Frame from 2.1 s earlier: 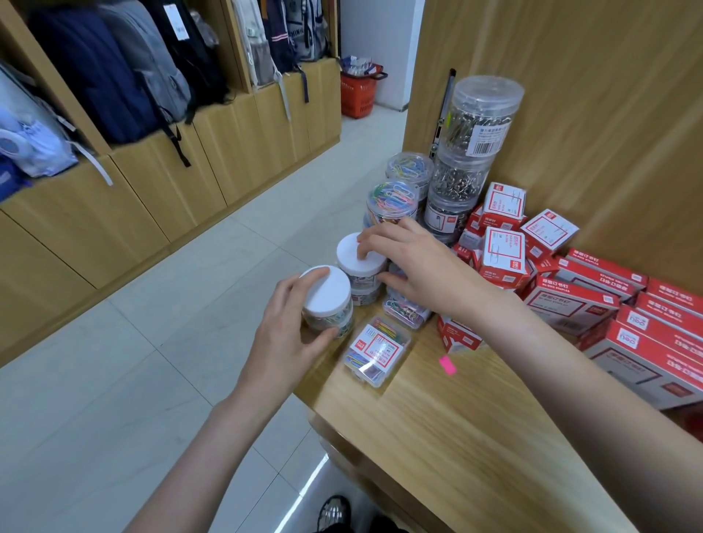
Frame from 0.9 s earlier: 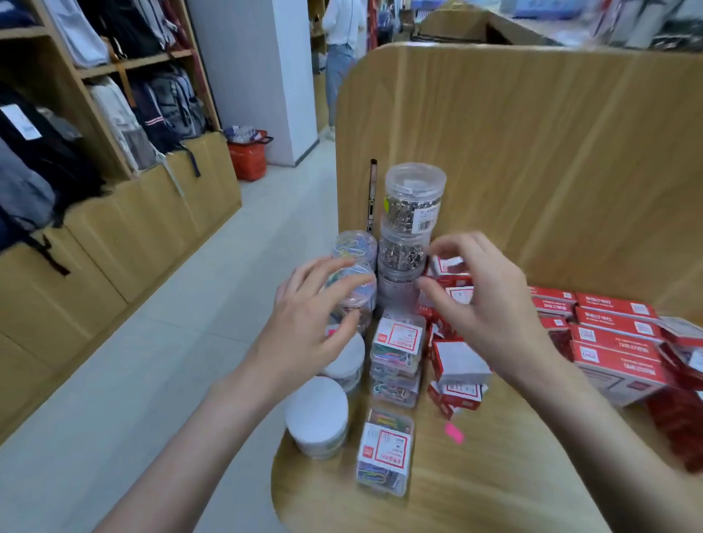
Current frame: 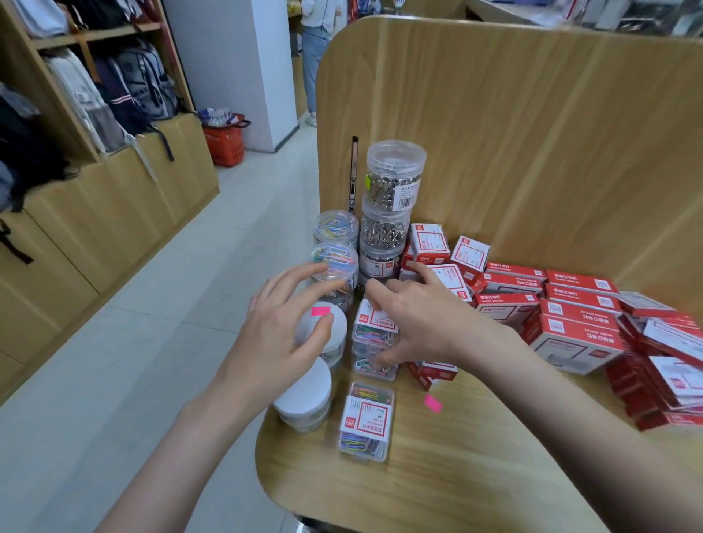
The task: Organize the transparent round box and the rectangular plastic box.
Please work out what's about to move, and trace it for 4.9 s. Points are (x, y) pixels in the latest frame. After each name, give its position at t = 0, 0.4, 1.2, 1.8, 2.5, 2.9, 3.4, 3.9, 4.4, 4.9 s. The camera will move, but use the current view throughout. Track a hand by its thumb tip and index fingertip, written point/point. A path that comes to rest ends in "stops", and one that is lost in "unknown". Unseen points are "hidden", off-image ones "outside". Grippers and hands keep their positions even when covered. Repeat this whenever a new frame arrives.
clear rectangular paper clip box with red label: (376, 324) (374, 331) (370, 405) stops
clear rectangular paper clip box with barcode: (375, 349) (373, 356) (369, 432) (367, 444) stops
pair of stacked clear round jars of metal clips: (390, 197) (390, 197) (390, 197) (390, 197) (389, 196) (423, 188) (375, 282) (375, 292) (380, 286) (377, 294)
left hand: (326, 312)/(342, 281) (323, 326)/(334, 293) (312, 348)/(324, 315) (318, 336)/(331, 309) (333, 281)/(341, 251) (332, 283)/(345, 260) (329, 283)/(340, 263) stops
right hand: (372, 357)/(373, 303) (376, 361)/(367, 298) (374, 455)/(369, 387) (371, 341)/(372, 309) (374, 214)/(396, 147) (392, 212)/(435, 148) (364, 296)/(371, 244) (363, 302)/(377, 252) (365, 296)/(381, 250) (356, 316)/(378, 268)

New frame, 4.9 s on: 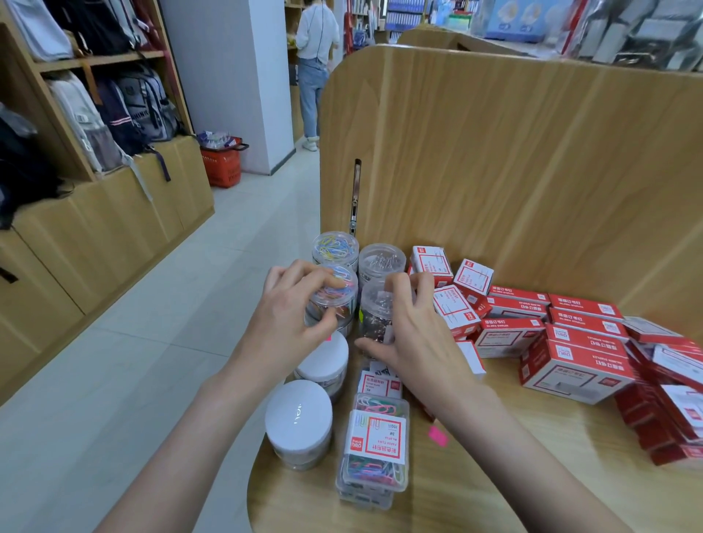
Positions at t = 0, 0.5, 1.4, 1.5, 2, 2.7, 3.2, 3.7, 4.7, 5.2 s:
clear rectangular paper clip box with red label: (376, 447) (376, 447) (376, 447) (376, 447) (376, 447) (376, 447) (376, 447) (377, 443) (375, 381) (375, 381)
clear rectangular paper clip box with barcode: (369, 486) (369, 486) (369, 486) (369, 486) (369, 486) (369, 486) (369, 486) (369, 486) (369, 486) (369, 458)
left hand: (335, 307)/(342, 291) (347, 311)/(342, 287) (353, 317)/(346, 280) (351, 317)/(346, 281) (353, 318)/(347, 283) (363, 392)/(361, 355) (389, 450)/(384, 403) (402, 483)/(381, 405) (364, 478)/(350, 418) (340, 522)/(354, 464)
right hand: (358, 341)/(381, 292) (396, 345)/(386, 286) (380, 326)/(382, 278) (379, 326)/(383, 273) (377, 328)/(372, 253) (429, 435)/(399, 386) (417, 418)/(377, 377) (407, 490)/(390, 425) (421, 457)/(417, 428) (400, 456)/(394, 422)

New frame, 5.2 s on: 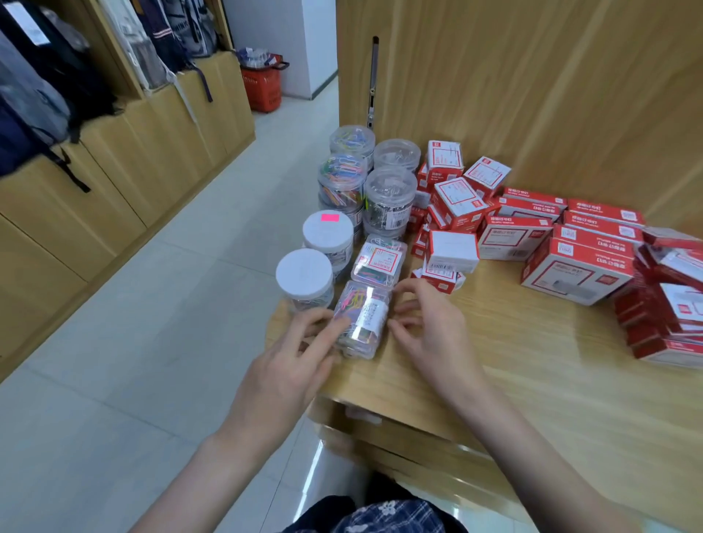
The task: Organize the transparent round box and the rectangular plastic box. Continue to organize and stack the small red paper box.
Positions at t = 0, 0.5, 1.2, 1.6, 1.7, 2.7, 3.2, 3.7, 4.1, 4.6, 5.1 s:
stack of small red and white paper boxes: (448, 262) (448, 262) (448, 262) (448, 262) (448, 262) (448, 262) (448, 262) (443, 262) (492, 306) stops
left hand: (331, 352)/(346, 314) (349, 345)/(351, 306) (339, 340)/(337, 304) (289, 310)/(303, 271) (290, 310)/(308, 275) (341, 158)/(355, 129) (374, 186)/(392, 173) (370, 256)/(389, 248) (403, 261)/(421, 248) (463, 234)/(458, 190) (441, 253)/(464, 201)
right hand: (391, 323)/(388, 294) (390, 318)/(391, 262) (383, 316)/(387, 266) (377, 328)/(383, 260) (371, 337)/(381, 263) (383, 179)/(398, 149) (445, 238)/(451, 205) (410, 281)/(436, 226) (454, 334)/(483, 273) (473, 208)/(480, 165) (474, 207)/(481, 167)

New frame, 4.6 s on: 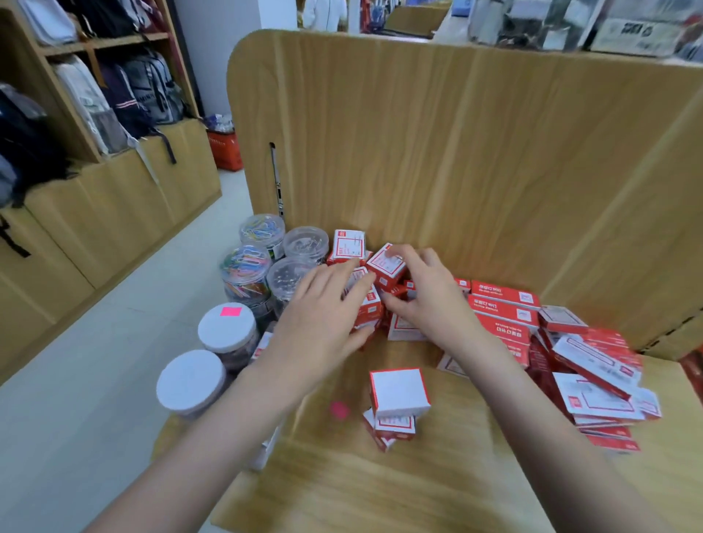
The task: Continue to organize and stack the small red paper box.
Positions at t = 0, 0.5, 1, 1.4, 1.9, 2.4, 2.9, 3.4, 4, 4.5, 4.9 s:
small red paper box: (364, 295) (359, 304) (343, 363) (348, 389) stops
small red paper box: (386, 266) (383, 265) (432, 248) (407, 302) (389, 272) (394, 273) (387, 272) stops
small red paper box: hidden (395, 288) (411, 284) (396, 338) (367, 308) (344, 292) (345, 285) (370, 277) (378, 262) (375, 272) (374, 270)
left hand: (366, 324)/(360, 279) (350, 342)/(365, 292) (349, 398)/(359, 344) (354, 404)/(368, 359) (373, 316)/(357, 281) (352, 312)/(349, 280) (354, 301)/(344, 269) (364, 303)/(364, 254) (344, 341)/(362, 311) (341, 337)/(366, 309) (351, 321)/(364, 306)
right hand: (379, 295)/(384, 252) (382, 293)/(384, 254) (426, 281)/(439, 237) (408, 339)/(409, 297) (391, 304)/(399, 263) (395, 291)/(393, 264) (389, 263)/(385, 253) (376, 279)/(384, 260) (385, 286)/(386, 271) (389, 296)/(387, 277) (381, 287)/(383, 268)

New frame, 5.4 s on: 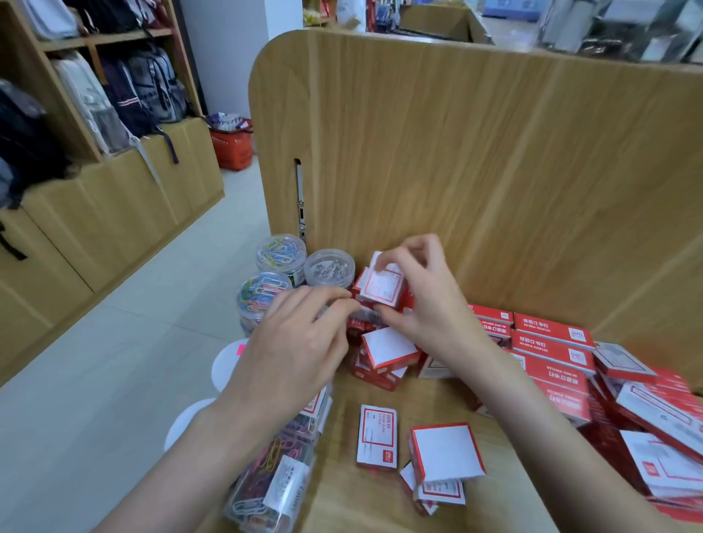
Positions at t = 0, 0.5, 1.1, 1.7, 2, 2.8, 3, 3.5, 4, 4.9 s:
small red paper box: (382, 285) (443, 291) (445, 280) (445, 280) (445, 280) (445, 280) (445, 280) hidden hidden (471, 300)
small red paper box: (388, 296) (391, 293) (376, 241) (327, 245) (328, 230) (372, 259) (371, 256) (368, 268) (365, 283) (359, 308)
small red paper box: (370, 311) (370, 311) (370, 311) (367, 295) (388, 253) (404, 233) (399, 235) (396, 266) (385, 291) (383, 308)
left hand: (337, 321)/(353, 306) (379, 290)/(405, 266) (381, 262)/(376, 223) (331, 259)/(325, 222) (334, 229)/(321, 195) (393, 265)/(379, 239) (388, 264)/(377, 230) (366, 292)/(383, 243) (368, 294)/(373, 261) (367, 286)/(383, 272)
right hand: (379, 304)/(380, 267) (431, 315)/(430, 266) (414, 287)/(417, 270) (362, 301)/(367, 268) (385, 267)/(387, 228) (397, 265)/(399, 217) (400, 266)/(392, 217) (389, 297)/(398, 265) (386, 321)/(399, 294) (448, 320)/(454, 289)

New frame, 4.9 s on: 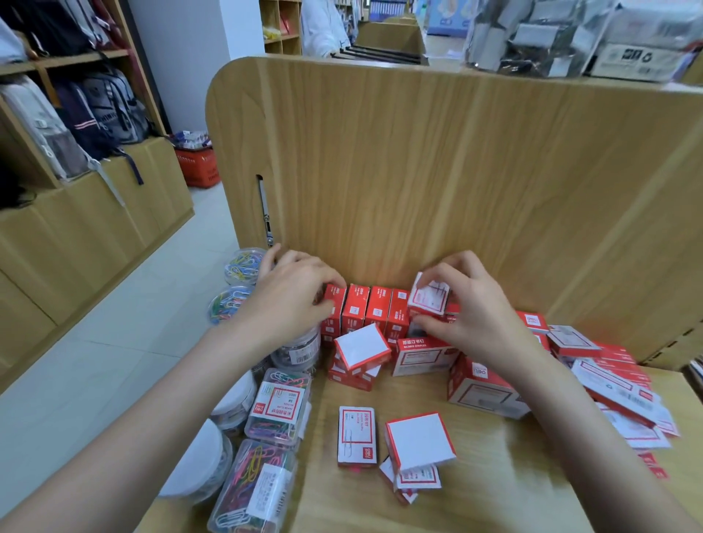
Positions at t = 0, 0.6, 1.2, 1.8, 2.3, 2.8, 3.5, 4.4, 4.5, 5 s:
small red paper box: (428, 296) (331, 281) stops
small red paper box: (362, 347) (362, 347) (386, 288) (356, 284) stops
small red paper box: (359, 367) (359, 367) (359, 367) (358, 355) (381, 320) (380, 290) stops
small red paper box: (349, 377) (349, 377) (349, 377) (349, 377) (349, 377) (349, 377) (348, 372) (399, 301) (403, 299) (405, 292)
left hand: (336, 291)/(351, 277) (313, 292)/(325, 257) (311, 300)/(334, 275) (335, 324)/(357, 284) (330, 318)/(353, 289) (326, 322)/(352, 285) (323, 323)/(352, 286) (337, 323)/(371, 290) (337, 314)/(372, 287) (361, 385)/(379, 376)
right hand: (413, 317)/(417, 287) (354, 303)/(362, 281) (370, 307)/(370, 282) (373, 372)/(383, 352) (389, 307)/(381, 297) (395, 267)/(395, 271) (347, 378)/(335, 348) (397, 307)/(404, 287) (401, 325)/(406, 285) (406, 407)/(412, 370)

